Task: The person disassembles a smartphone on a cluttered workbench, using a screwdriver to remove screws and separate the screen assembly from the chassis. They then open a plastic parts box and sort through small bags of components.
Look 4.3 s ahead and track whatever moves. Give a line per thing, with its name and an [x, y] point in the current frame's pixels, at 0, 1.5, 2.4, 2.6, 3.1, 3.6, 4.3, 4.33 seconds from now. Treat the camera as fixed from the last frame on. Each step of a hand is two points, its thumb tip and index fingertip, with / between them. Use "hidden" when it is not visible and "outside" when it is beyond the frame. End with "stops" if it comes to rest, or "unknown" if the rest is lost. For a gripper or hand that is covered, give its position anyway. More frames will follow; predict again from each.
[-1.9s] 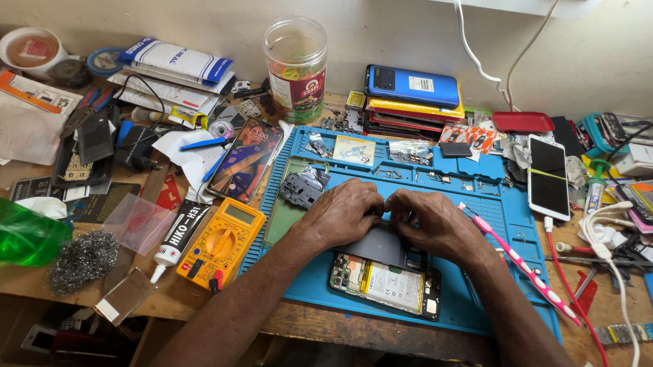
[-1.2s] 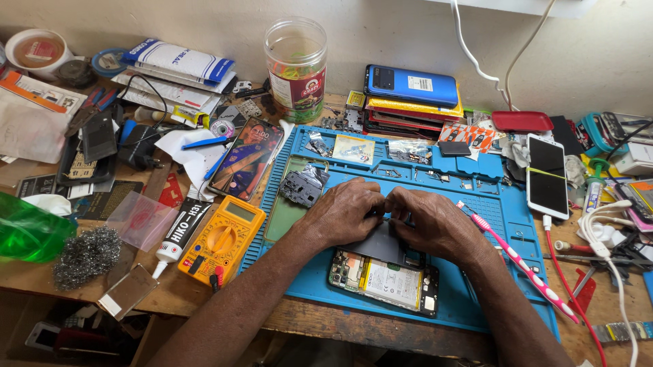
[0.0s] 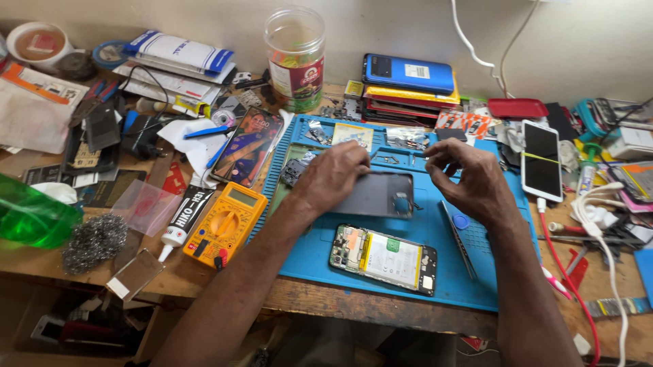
opened smartphone chassis with battery: [383, 259] [383, 259] [383, 259] [383, 259] [383, 259] [383, 259] [363, 260] [364, 260]
black plastic motherboard cover: [294, 172] [294, 172] [368, 221] [367, 224] [349, 243] stops
left hand: [368, 166]/[364, 167] [305, 155]/[304, 130] [341, 236]/[355, 229] [320, 237]/[329, 221] [322, 245]/[331, 224] [334, 257]/[340, 226] stops
right hand: [427, 169]/[428, 157] [428, 208]/[429, 196] [380, 218]/[374, 197] [379, 222]/[373, 202] [363, 234]/[360, 219] [356, 235]/[359, 220] [358, 257]/[360, 228] [356, 259]/[360, 229]

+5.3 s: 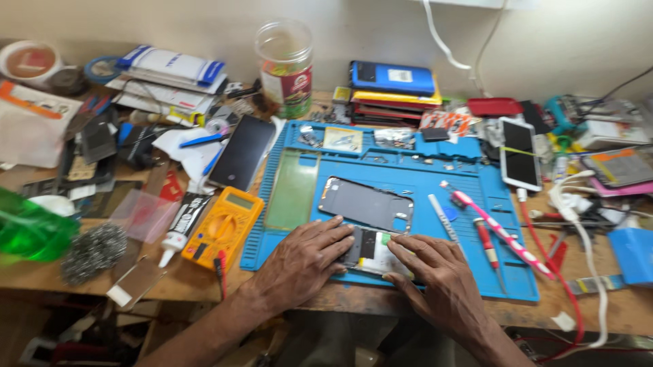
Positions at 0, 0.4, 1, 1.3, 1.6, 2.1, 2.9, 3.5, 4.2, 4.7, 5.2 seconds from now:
grey phone back cover: [365, 205] [365, 205] [365, 205] [365, 205] [366, 202] [327, 174] [307, 173] stops
opened smartphone chassis with battery: [375, 253] [382, 248] [388, 243] [375, 250] [375, 250] [375, 250] [375, 250] [380, 245] stops
black plastic motherboard cover: [350, 248] [364, 237] [374, 232] [348, 238] stops
red-handled screwdriver: [488, 248] [489, 236] [491, 222] [497, 196] [484, 178] [445, 155] [425, 154] [403, 181] [395, 189] [394, 190] [367, 197]
left hand: [341, 271]/[351, 239] [353, 277]/[357, 238] [355, 285]/[360, 236] [331, 216]/[348, 210] [329, 211]/[334, 213] [280, 186]/[297, 186] [325, 233]/[333, 220] [344, 245]/[348, 226] [348, 259]/[349, 229] [348, 258]/[349, 229] [347, 257]/[354, 231]
right hand: [391, 275]/[390, 241] [450, 205]/[450, 197] [487, 235]/[509, 234] [492, 202]/[489, 205] [483, 182]/[486, 169] [437, 157]/[470, 123] [418, 160]/[446, 128] [397, 190]/[424, 153] [388, 200]/[412, 162] [385, 204]/[408, 165] [358, 206]/[353, 175]

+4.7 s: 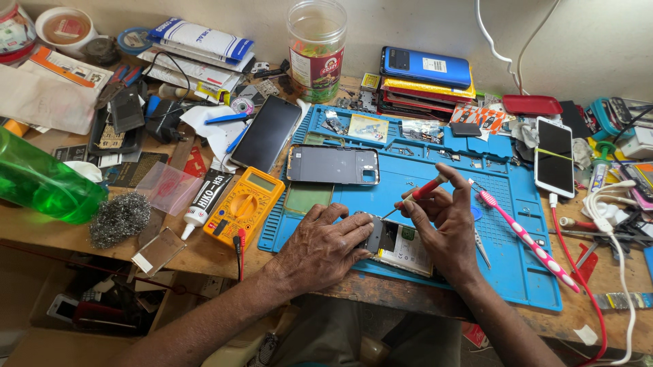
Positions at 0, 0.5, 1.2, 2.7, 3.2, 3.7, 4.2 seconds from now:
red-handled screwdriver: [420, 192] [394, 197] [391, 199] [479, 168] [452, 168] [456, 171] [452, 180]
left hand: [366, 257]/[369, 228] [365, 255]/[375, 230] [369, 259]/[375, 232] [350, 254]/[370, 247] stops
right hand: [408, 206]/[437, 167] [382, 205]/[381, 173] [389, 205]/[390, 171] [471, 165]/[506, 130] [443, 174]/[467, 138] [449, 174]/[475, 140] [444, 183]/[469, 149]

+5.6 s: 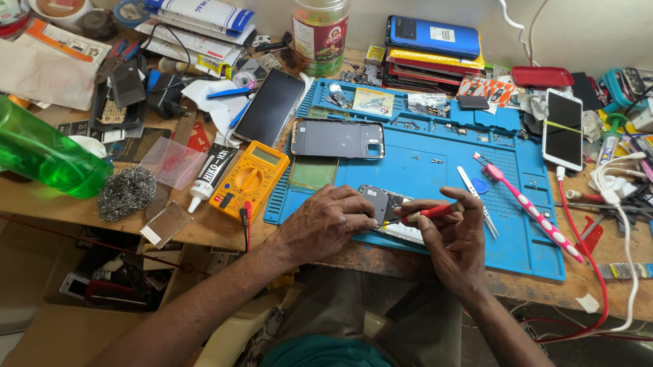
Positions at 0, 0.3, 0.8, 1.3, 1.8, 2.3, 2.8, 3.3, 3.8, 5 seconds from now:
red-handled screwdriver: [428, 213] [426, 213] [427, 212] [427, 213] [429, 211] [429, 217] [397, 211] [395, 209] [401, 206] [439, 153]
left hand: [359, 231]/[373, 225] [359, 232]/[374, 226] [361, 231]/[373, 224] [362, 232]/[372, 225] [356, 232]/[376, 227] [358, 231]/[373, 226] [358, 233]/[371, 227] [359, 231]/[368, 227] [360, 232]/[368, 227] [365, 240]/[366, 194]
right hand: [421, 220]/[441, 188] [420, 220]/[438, 189] [423, 220]/[439, 192] [424, 216]/[444, 203] [426, 216]/[446, 202] [426, 223]/[444, 208] [390, 224]/[392, 188] [387, 226]/[381, 189] [390, 216]/[391, 180] [434, 154]/[451, 118]

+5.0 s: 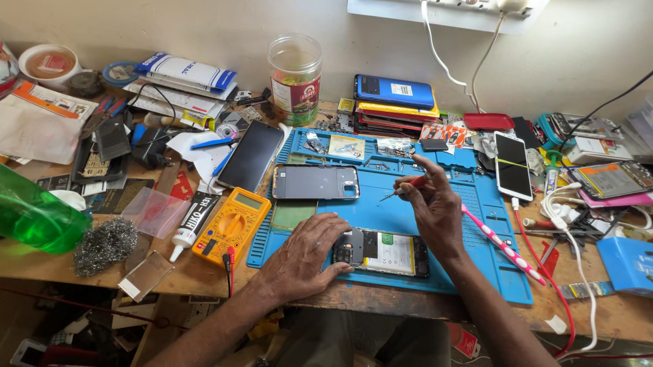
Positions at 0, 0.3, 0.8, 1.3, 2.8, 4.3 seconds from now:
opened smartphone chassis with battery: [382, 252] [381, 251] [378, 246] [379, 246] [379, 242] [378, 221]
red-handled screwdriver: [409, 187] [408, 189] [407, 216] [405, 218] [378, 213] [372, 194]
left hand: [348, 270]/[347, 226] [347, 269]/[348, 228] [351, 269]/[352, 242] [351, 267]/[353, 243] [344, 252]/[343, 210] [351, 235]/[348, 193]
right hand: [405, 187]/[416, 156] [404, 189]/[414, 159] [404, 216]/[414, 187] [402, 219]/[412, 192] [373, 220]/[364, 183] [369, 200]/[359, 167]

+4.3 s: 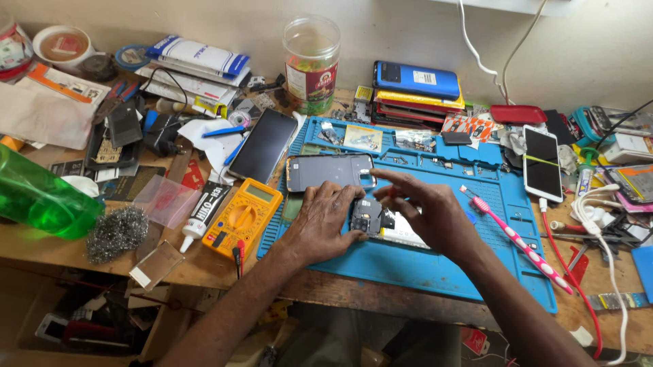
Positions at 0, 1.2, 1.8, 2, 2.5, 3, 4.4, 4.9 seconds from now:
red-handled screwdriver: [389, 198] [433, 172] [402, 181] [402, 183] [396, 186] [389, 188] [362, 200] [372, 190]
left hand: [364, 238]/[362, 194] [351, 204]/[352, 182] [362, 216]/[361, 182] [365, 215]/[363, 181] [342, 206]/[347, 191] [342, 207]/[348, 204] [330, 216]/[348, 183] [332, 213]/[350, 183]
right hand: [384, 203]/[376, 168] [428, 172]/[443, 139] [405, 173]/[415, 150] [404, 174]/[413, 152] [395, 183]/[404, 155] [388, 184]/[397, 158] [355, 204]/[350, 169] [354, 205]/[348, 168]

